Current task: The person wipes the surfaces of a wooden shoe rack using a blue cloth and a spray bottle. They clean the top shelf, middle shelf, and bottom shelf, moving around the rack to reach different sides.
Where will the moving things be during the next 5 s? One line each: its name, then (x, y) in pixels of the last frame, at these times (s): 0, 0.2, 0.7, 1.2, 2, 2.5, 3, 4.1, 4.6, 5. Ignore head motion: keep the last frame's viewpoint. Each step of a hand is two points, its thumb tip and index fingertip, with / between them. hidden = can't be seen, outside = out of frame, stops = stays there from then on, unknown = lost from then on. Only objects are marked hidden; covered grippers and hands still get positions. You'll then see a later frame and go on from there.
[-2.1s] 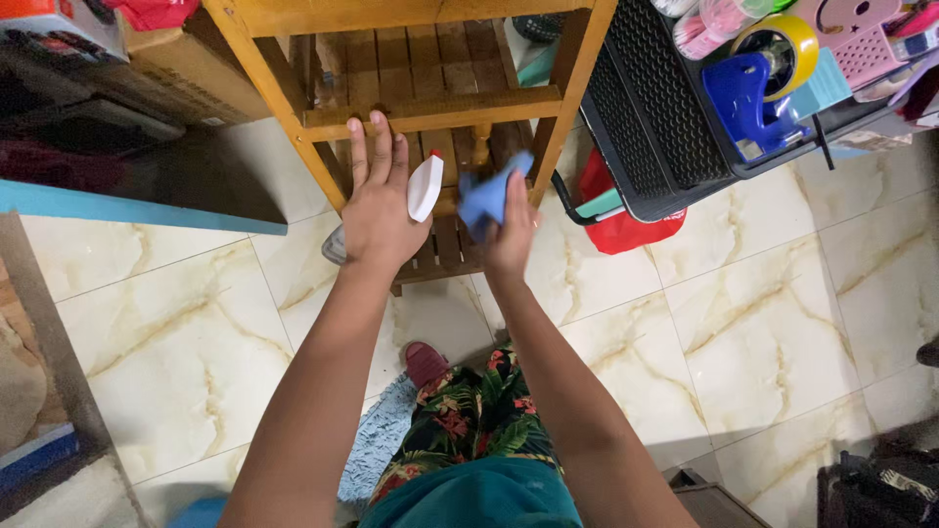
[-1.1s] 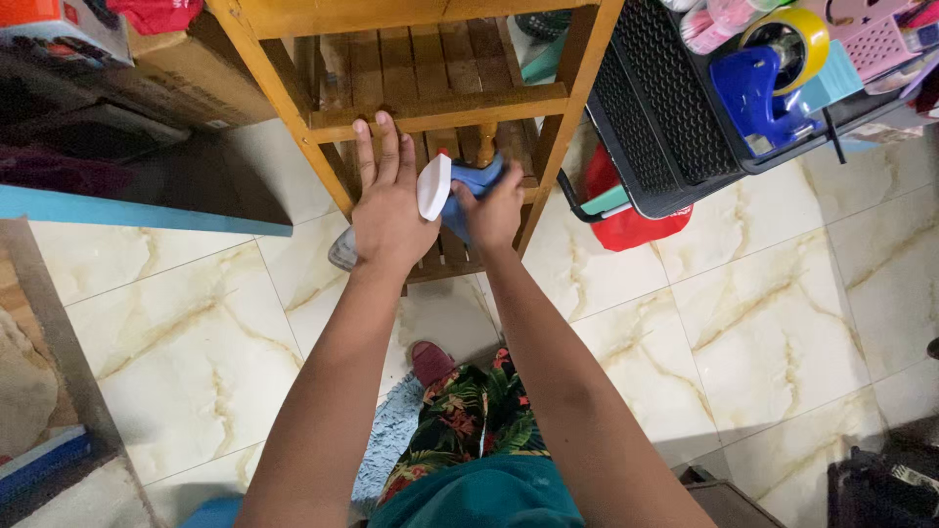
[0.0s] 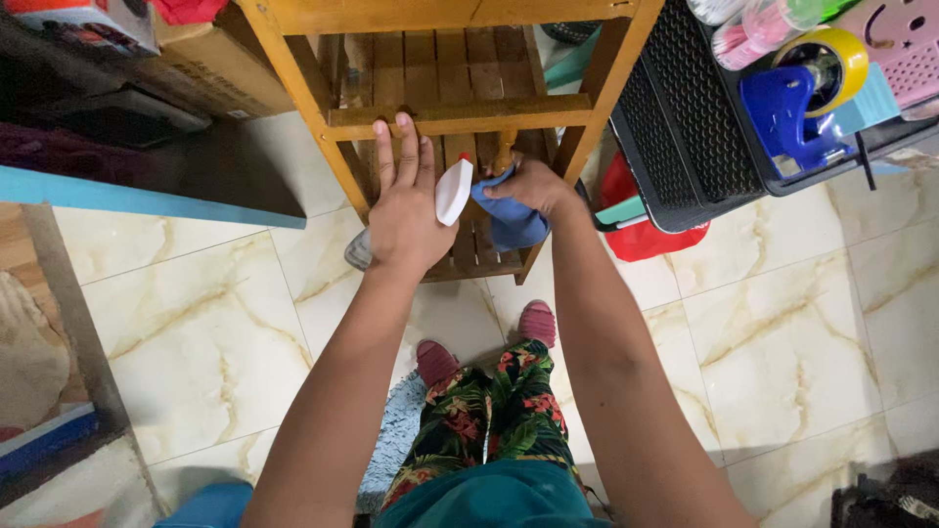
blue cloth: (509, 217) (467, 202) (477, 191) (476, 205) (497, 211) (502, 209) (476, 183) (492, 202) (479, 186) (500, 217)
right hand: (485, 193)/(486, 169) (475, 181)/(496, 176) (476, 169)/(501, 150) (473, 172)/(486, 152) (504, 179)/(512, 159) (489, 173)/(498, 145) (478, 143)/(493, 142) (503, 159)/(515, 133) (473, 181)/(514, 155) (489, 213)/(523, 181)

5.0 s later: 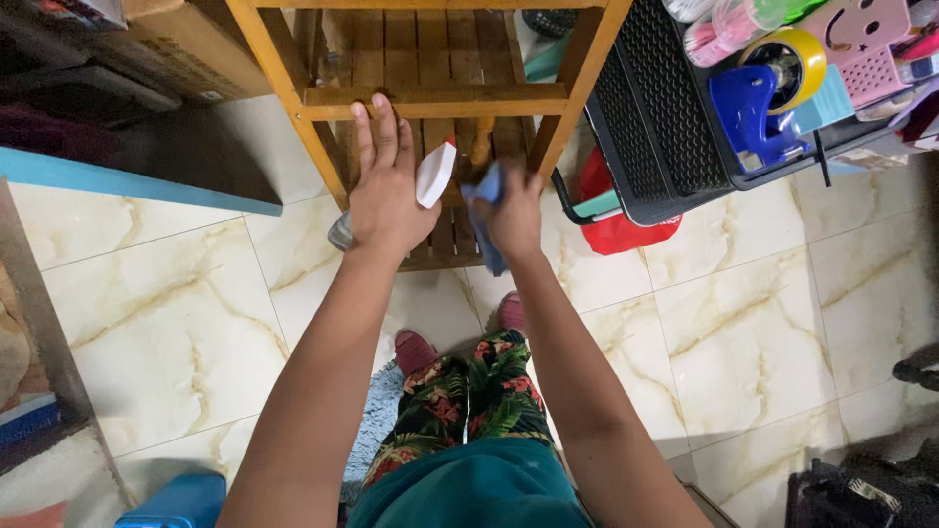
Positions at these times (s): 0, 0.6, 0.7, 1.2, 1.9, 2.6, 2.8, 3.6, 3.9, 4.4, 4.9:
blue cloth: (483, 205) (498, 215) (489, 193) (440, 217) (370, 172) (391, 186) (370, 178) (384, 189) (376, 191) (394, 185) (399, 191)
spray bottle with white head and red nozzle: (433, 176) (436, 180) (432, 168) (424, 172) (324, 185) (340, 185) (327, 184) (321, 188) (319, 179) (325, 168) (318, 159)
left hand: (427, 193)/(399, 121) (428, 192)/(402, 121) (427, 188)/(400, 120) (426, 187)/(385, 116) (344, 209)/(288, 127) (355, 208)/(294, 131) (345, 204)/(285, 126) (334, 211)/(295, 121) (329, 203)/(303, 117) (336, 196)/(319, 112) (334, 190)/(315, 108)
right hand: (472, 201)/(506, 170) (498, 215)/(504, 175) (487, 213)/(504, 167) (447, 233)/(439, 196) (378, 161)/(414, 136) (408, 154)/(411, 138) (366, 128)/(394, 144) (402, 146)/(392, 138) (381, 155)/(411, 117) (399, 155)/(435, 127) (411, 169)/(432, 145)

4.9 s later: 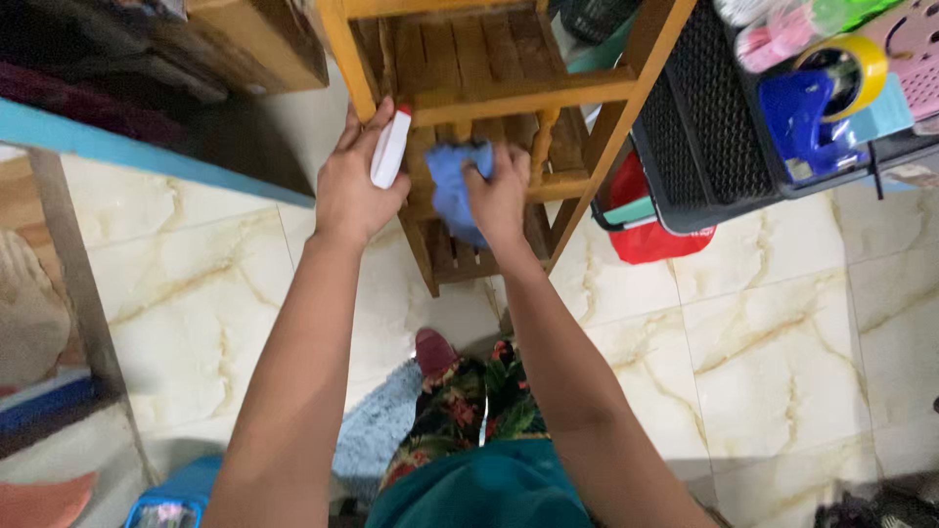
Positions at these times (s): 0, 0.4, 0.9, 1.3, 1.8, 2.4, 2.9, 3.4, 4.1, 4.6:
blue cloth: (453, 186) (444, 178) (433, 179) (463, 196) (419, 133) (479, 121) (441, 136) (474, 142) (498, 111) (477, 124)
spray bottle with white head and red nozzle: (389, 150) (391, 156) (390, 149) (390, 146) (376, 155) (368, 166) (376, 185) (372, 188) (361, 195) (375, 183)
left hand: (400, 181)/(391, 101) (399, 184)/(386, 104) (397, 179)/(380, 100) (399, 180)/(382, 102) (390, 180)/(377, 98) (383, 190)/(368, 111) (392, 203)/(363, 130) (392, 210)/(364, 132) (382, 214)/(349, 135) (400, 186)/(364, 167)
right hand: (467, 165)/(489, 142) (436, 142)/(468, 136) (431, 135)/(453, 121) (470, 165)/(469, 148) (417, 128)/(418, 79) (478, 132)/(473, 73) (423, 135)/(410, 109) (421, 135)/(411, 114) (487, 123)/(460, 67) (471, 95)/(471, 66)

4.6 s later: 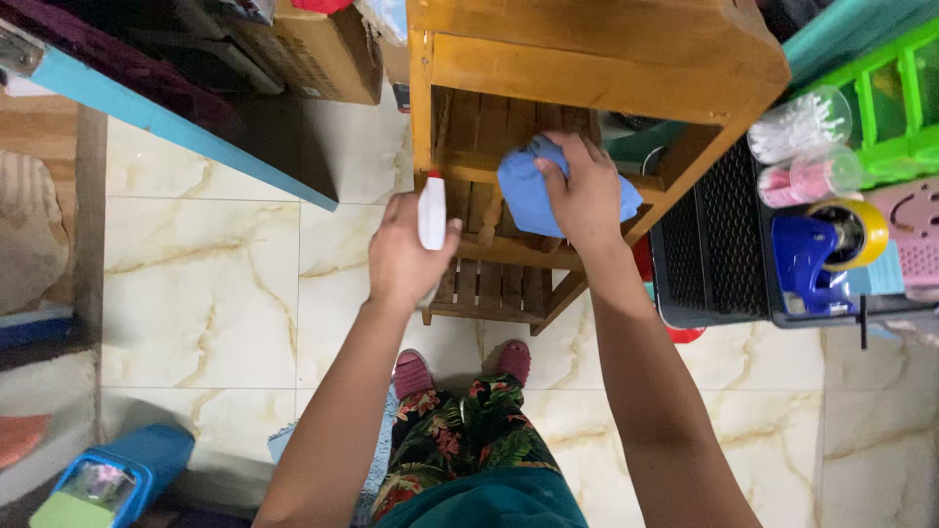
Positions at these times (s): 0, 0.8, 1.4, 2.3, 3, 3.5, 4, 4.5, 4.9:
blue cloth: (536, 188) (510, 167) (473, 183) (467, 168) (508, 159) (627, 198) (613, 205) (613, 180) (610, 225)
spray bottle with white head and red nozzle: (431, 216) (427, 227) (411, 228) (413, 229) (442, 231) (450, 227) (520, 218) (516, 202) (518, 198)
left hand: (454, 223)/(426, 199) (455, 228)/(429, 205) (441, 238)/(429, 205) (435, 246)/(427, 204) (453, 248)/(448, 202) (464, 239)/(453, 197) (518, 236)/(519, 199) (513, 221)/(513, 181) (513, 221)/(513, 177)
right hand: (537, 161)/(544, 138) (504, 144)/(518, 108) (464, 177)/(445, 157) (450, 148)/(445, 125) (465, 174)/(462, 131) (621, 201)/(621, 161) (612, 199)/(618, 162) (607, 194)/(641, 162) (624, 238)/(642, 200)

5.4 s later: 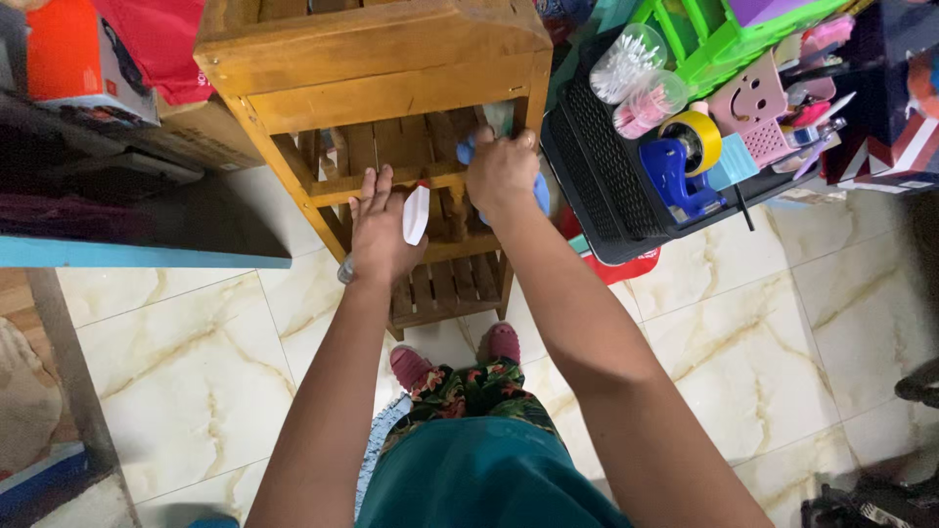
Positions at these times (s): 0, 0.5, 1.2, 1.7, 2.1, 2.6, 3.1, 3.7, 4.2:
blue cloth: (499, 176) (492, 217) (500, 204) (476, 199) (485, 209) (487, 224) (483, 153) (481, 163) (504, 162)
spray bottle with white head and red nozzle: (415, 216) (421, 213) (413, 207) (489, 244) (512, 236) (571, 220) (572, 196) (569, 183) (568, 177)
left hand: (419, 237)/(405, 199) (421, 230)/(407, 195) (421, 227)/(412, 188) (504, 261)/(501, 217) (550, 249)/(514, 203) (484, 204)/(453, 193) (472, 175)/(453, 157) (536, 169)/(531, 140) (527, 190)/(541, 158)
right hand: (487, 163)/(491, 146) (502, 210)/(505, 179) (520, 223)/(524, 185) (492, 227)/(502, 182) (497, 290)/(511, 227) (554, 236)/(566, 202) (552, 204)/(554, 180) (542, 188)/(558, 161) (544, 177)/(567, 156)

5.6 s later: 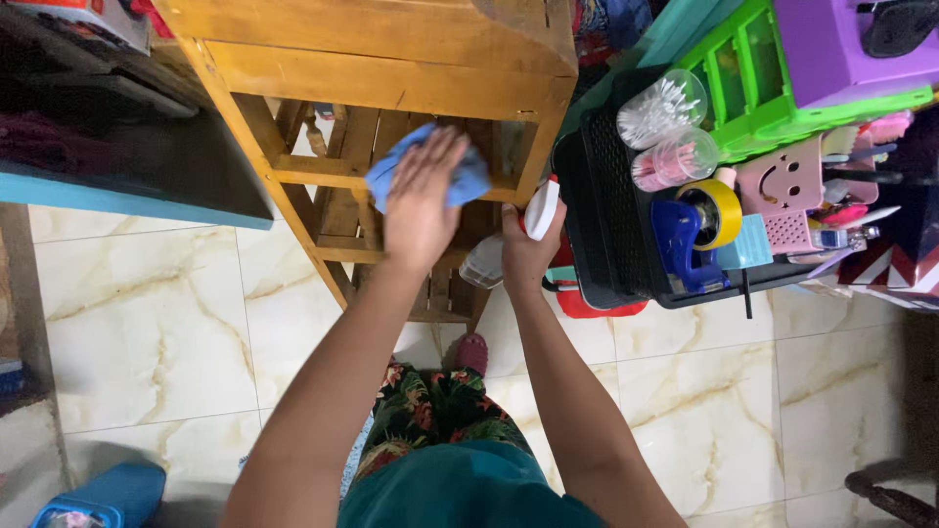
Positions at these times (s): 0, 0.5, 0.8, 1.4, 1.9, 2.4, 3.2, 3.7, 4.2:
blue cloth: (425, 166) (445, 199) (313, 181) (348, 189) (428, 191) (322, 204) (360, 244) (302, 287) (301, 300)
spray bottle with white head and red nozzle: (538, 213) (537, 208) (539, 210) (533, 210) (535, 211) (534, 209) (537, 209) (425, 272) (390, 264)
left hand: (455, 199)/(468, 148) (482, 226)/(510, 190) (347, 183)/(325, 142) (367, 212)/(386, 171) (460, 206)/(472, 176) (334, 233)/(326, 183) (364, 265)/(344, 223) (289, 293)/(275, 271) (290, 299)/(276, 274)
right hand: (506, 207)/(540, 192) (509, 208)/(538, 191) (505, 206)/(542, 189) (501, 207)/(535, 189) (503, 208)/(536, 190) (497, 206)/(535, 186) (501, 208)/(539, 187) (402, 273)/(414, 247) (365, 267)/(380, 248)

